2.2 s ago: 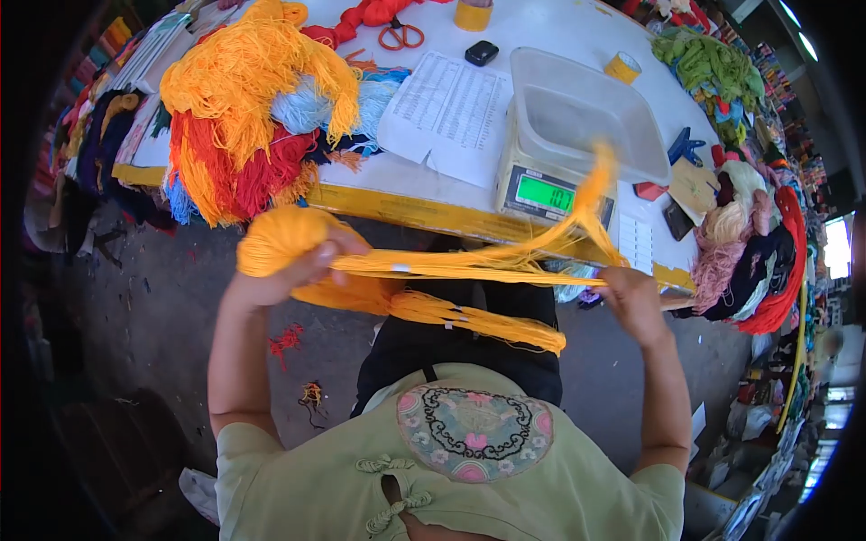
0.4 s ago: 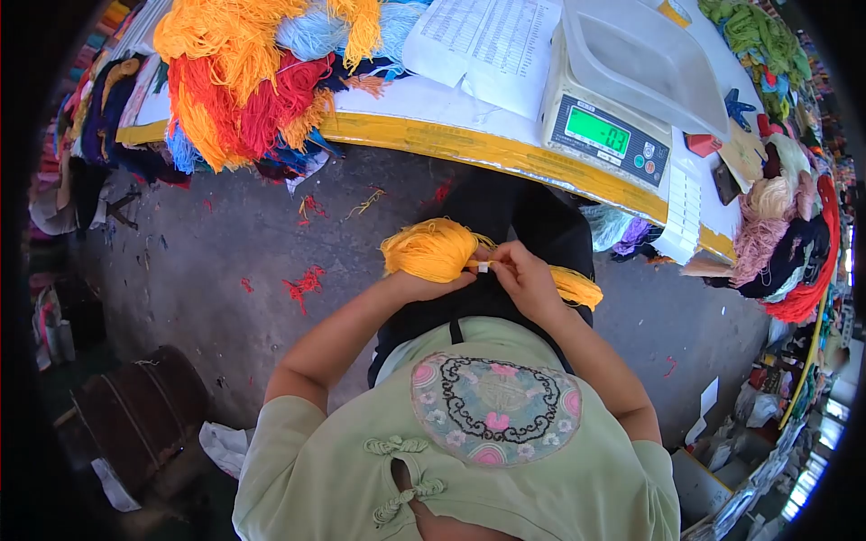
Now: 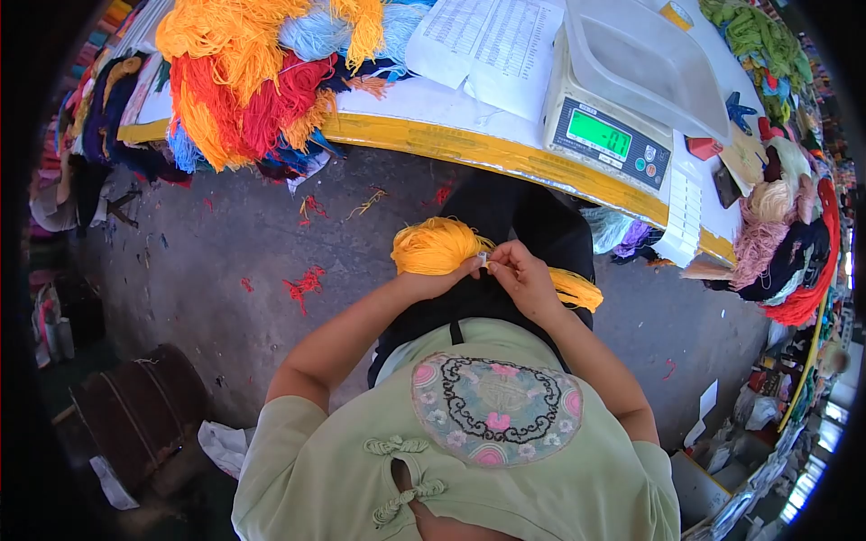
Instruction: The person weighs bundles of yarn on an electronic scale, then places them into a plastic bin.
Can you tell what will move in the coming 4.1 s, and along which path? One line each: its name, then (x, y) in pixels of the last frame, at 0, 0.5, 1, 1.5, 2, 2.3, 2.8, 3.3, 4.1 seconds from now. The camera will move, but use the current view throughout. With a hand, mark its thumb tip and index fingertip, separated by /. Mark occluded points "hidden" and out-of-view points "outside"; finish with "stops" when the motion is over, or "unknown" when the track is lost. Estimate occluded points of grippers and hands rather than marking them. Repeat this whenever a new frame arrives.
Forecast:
large yellow yarn hank: (434, 248) (433, 250) (435, 247) (433, 249) (398, 243) (331, 223) (348, 192) (420, 199) (391, 272)
bunch of labelled yellow yarn bundles: (568, 287) (568, 287) (568, 287) (529, 271) (516, 272) (518, 280) stops
left hand: (480, 265)/(477, 265) (482, 271)/(484, 255) (477, 270)/(480, 251) (473, 267)/(478, 250) (431, 245)/(435, 233) (355, 207)/(364, 204) (332, 176)/(456, 123) (495, 213)/(500, 160) (363, 285)/(362, 289)
right hand: (493, 267)/(496, 260) (486, 270)/(493, 260) (495, 275)/(497, 270) (506, 287)/(520, 259) (470, 269)/(485, 250) (473, 280)/(481, 272) (476, 242)/(486, 206) (503, 227)/(511, 216) unknown

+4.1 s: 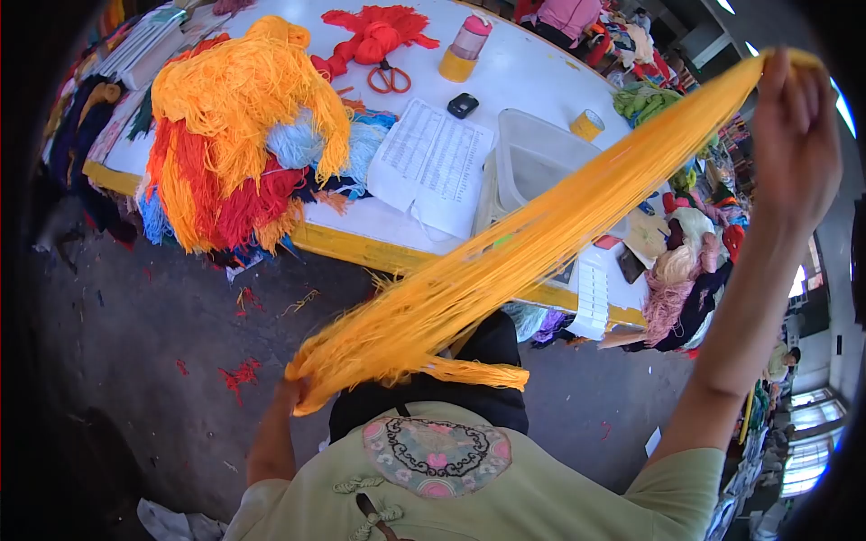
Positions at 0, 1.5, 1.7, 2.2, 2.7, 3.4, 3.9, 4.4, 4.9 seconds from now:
large yellow yarn hank: (332, 368) (353, 304) (430, 315) (408, 312) (465, 338) (469, 340) (480, 337) (456, 335) (455, 321)
small yellow yarn bundle: (609, 189) (578, 197) (578, 197) (578, 197) (568, 225) (559, 230) (554, 236) (557, 225) (551, 232)
small white label: hidden hidden hidden hidden hidden (609, 326) (579, 323) (521, 317) (515, 362)
left hand: (306, 379)/(305, 383) (396, 317)/(422, 267) (476, 330)/(493, 288) (446, 309)/(461, 274) (528, 345)/(549, 308) (517, 354)/(526, 334) (527, 358)/(545, 311) (506, 337)/(526, 281) (515, 348)/(500, 357)

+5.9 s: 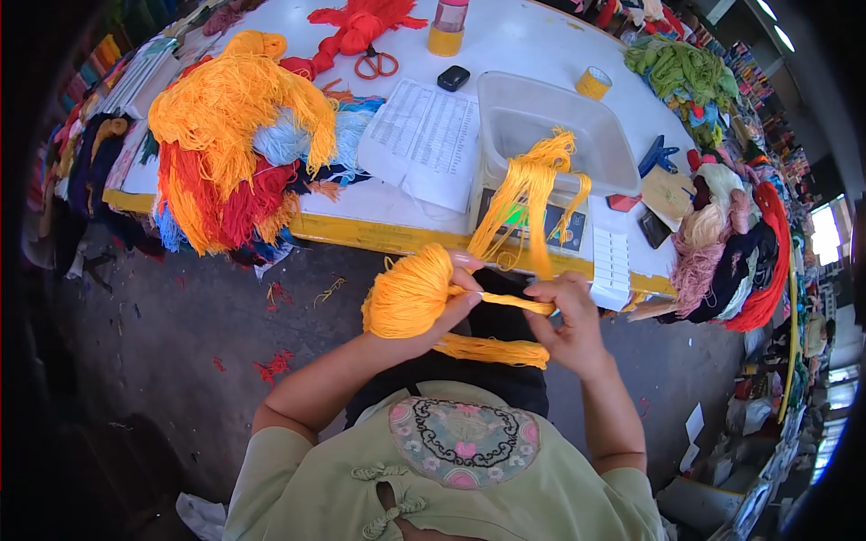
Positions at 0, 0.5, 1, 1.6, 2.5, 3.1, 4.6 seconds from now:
large yellow yarn hank: (409, 293) (247, 283) (308, 292) (358, 260) (259, 262) (212, 254) (334, 211)
small yellow yarn bundle: (530, 196) (447, 325) hidden hidden hidden hidden hidden
small yellow yarn bundle: hidden hidden hidden hidden (514, 326) (683, 306) (560, 147)
left hand: (474, 297)/(475, 271) (260, 284)/(267, 277) (325, 398)/(400, 235) (416, 278)/(421, 223) (136, 197)/(144, 199) (257, 186)/(266, 168) (380, 181)/(378, 182)
right hand: (532, 309)/(534, 292) (597, 341)/(599, 338) (424, 327)/(423, 293) (435, 267)/(441, 262) (627, 338)/(625, 339) (771, 308)/(754, 292) (579, 236)/(590, 203)

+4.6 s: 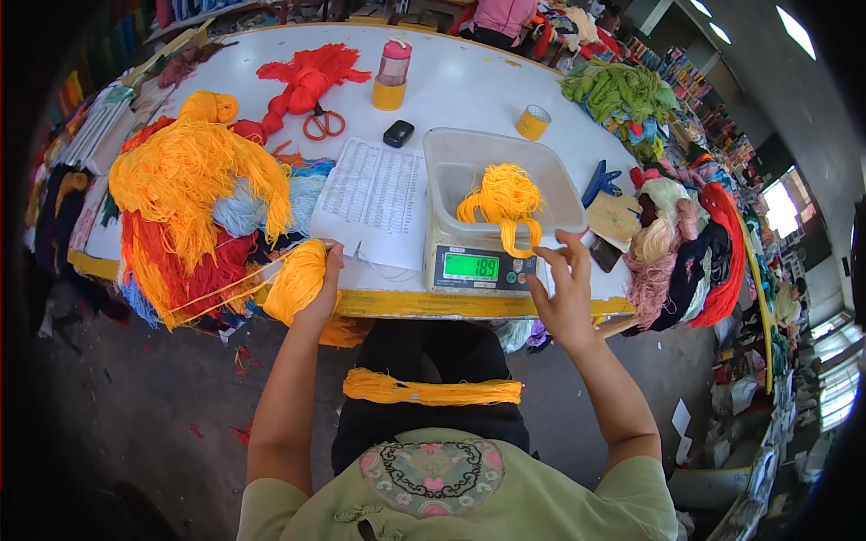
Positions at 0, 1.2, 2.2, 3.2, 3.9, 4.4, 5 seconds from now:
large yellow yarn hank: (298, 281) (414, 355) (324, 352) (458, 379) (452, 383) (448, 377) (424, 393)
small yellow yarn bundle: (506, 200) (507, 248) (523, 296) (540, 374) (545, 385) (532, 392) (512, 402)
left hand: (338, 248)/(337, 250) (479, 346)/(483, 337) (258, 327)/(285, 291) (513, 393)/(528, 358) (493, 382)/(496, 337) (488, 390)/(499, 346) (470, 365)/(474, 356)
right hand: (532, 280)/(540, 250) (494, 356)/(481, 354) (602, 338)/(601, 340) (547, 367)/(548, 361) (578, 320)/(584, 316) (529, 389)/(530, 380) (492, 370)/(495, 336)

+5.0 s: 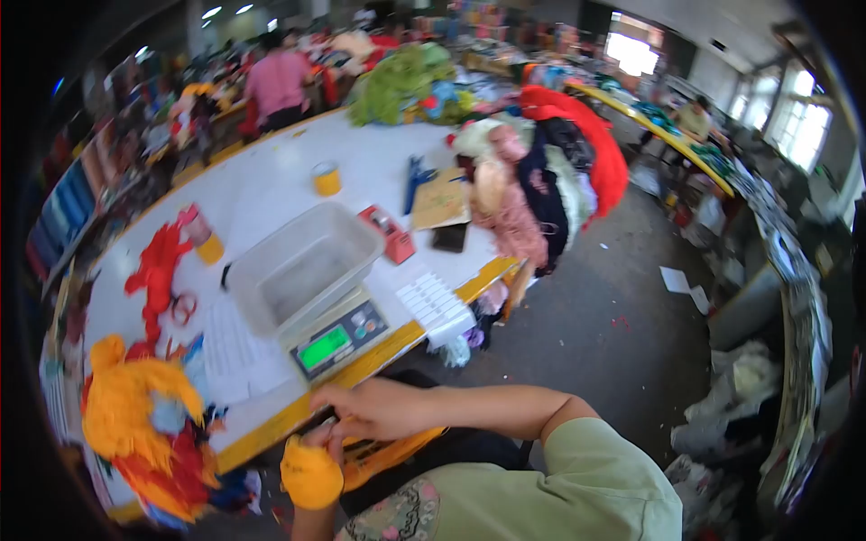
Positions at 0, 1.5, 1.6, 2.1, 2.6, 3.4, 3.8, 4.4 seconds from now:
large yellow yarn hank: (311, 473) (194, 518) (191, 528) (194, 512) (223, 485) (227, 487) (232, 509) (353, 540)
small yellow yarn bundle: (368, 449) (306, 471) (319, 474) hidden hidden hidden hidden hidden
small yellow yarn bundle: hidden hidden hidden hidden hidden hidden (276, 446) (231, 212)
left hand: (336, 434)/(329, 426) (180, 509)/(199, 513) (164, 512)/(181, 515) (198, 521)/(211, 443) (216, 497)/(226, 421) (237, 470)/(225, 434) (243, 504)/(253, 482) outside
right hand: (341, 432)/(323, 406) (459, 363)/(469, 364) (472, 373)/(482, 372) (296, 471)/(283, 458) (248, 467)/(246, 458) (245, 458)/(246, 454) (240, 467)/(242, 468) unknown

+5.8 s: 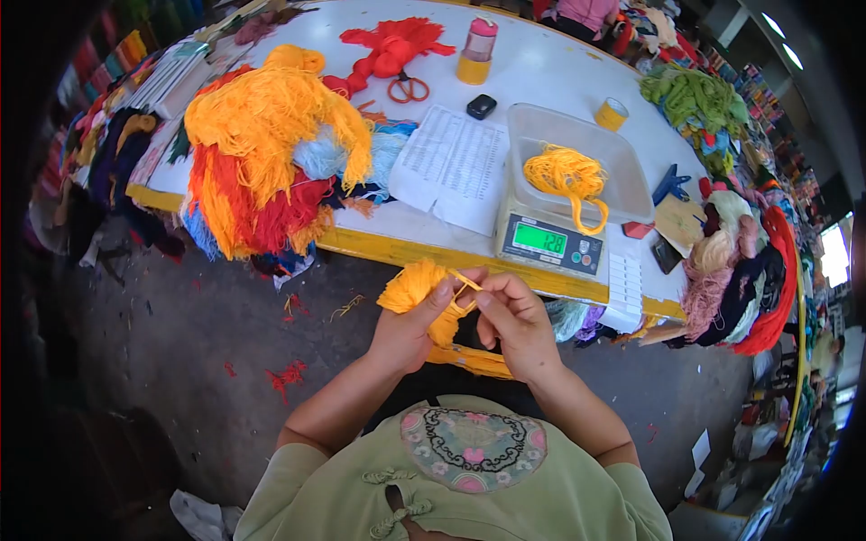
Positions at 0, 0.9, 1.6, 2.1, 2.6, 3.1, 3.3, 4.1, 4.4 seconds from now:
large yellow yarn hank: (419, 293) (399, 291) (351, 292) (369, 322) (320, 375) (295, 319) (348, 298) (290, 294) (319, 310)
few yellow yarn strands: (465, 283) (446, 281) (403, 279) (470, 229) (620, 117) hidden hidden hidden hidden
left hand: (446, 284)/(469, 270) (424, 282)/(447, 263) (390, 292)/(398, 286) (359, 344)/(369, 347) (291, 366)/(294, 369) (276, 326)/(308, 315) (330, 316)/(381, 302) (208, 248)/(229, 206) (273, 277)/(298, 276)
right hand: (476, 302)/(475, 296) (457, 294)/(456, 290) (414, 299)/(410, 300) (544, 152)/(532, 167) (708, 44)/(699, 49) (599, 261)/(604, 234) (477, 318)/(477, 300) (568, 313)/(568, 308) (596, 251)/(609, 224)

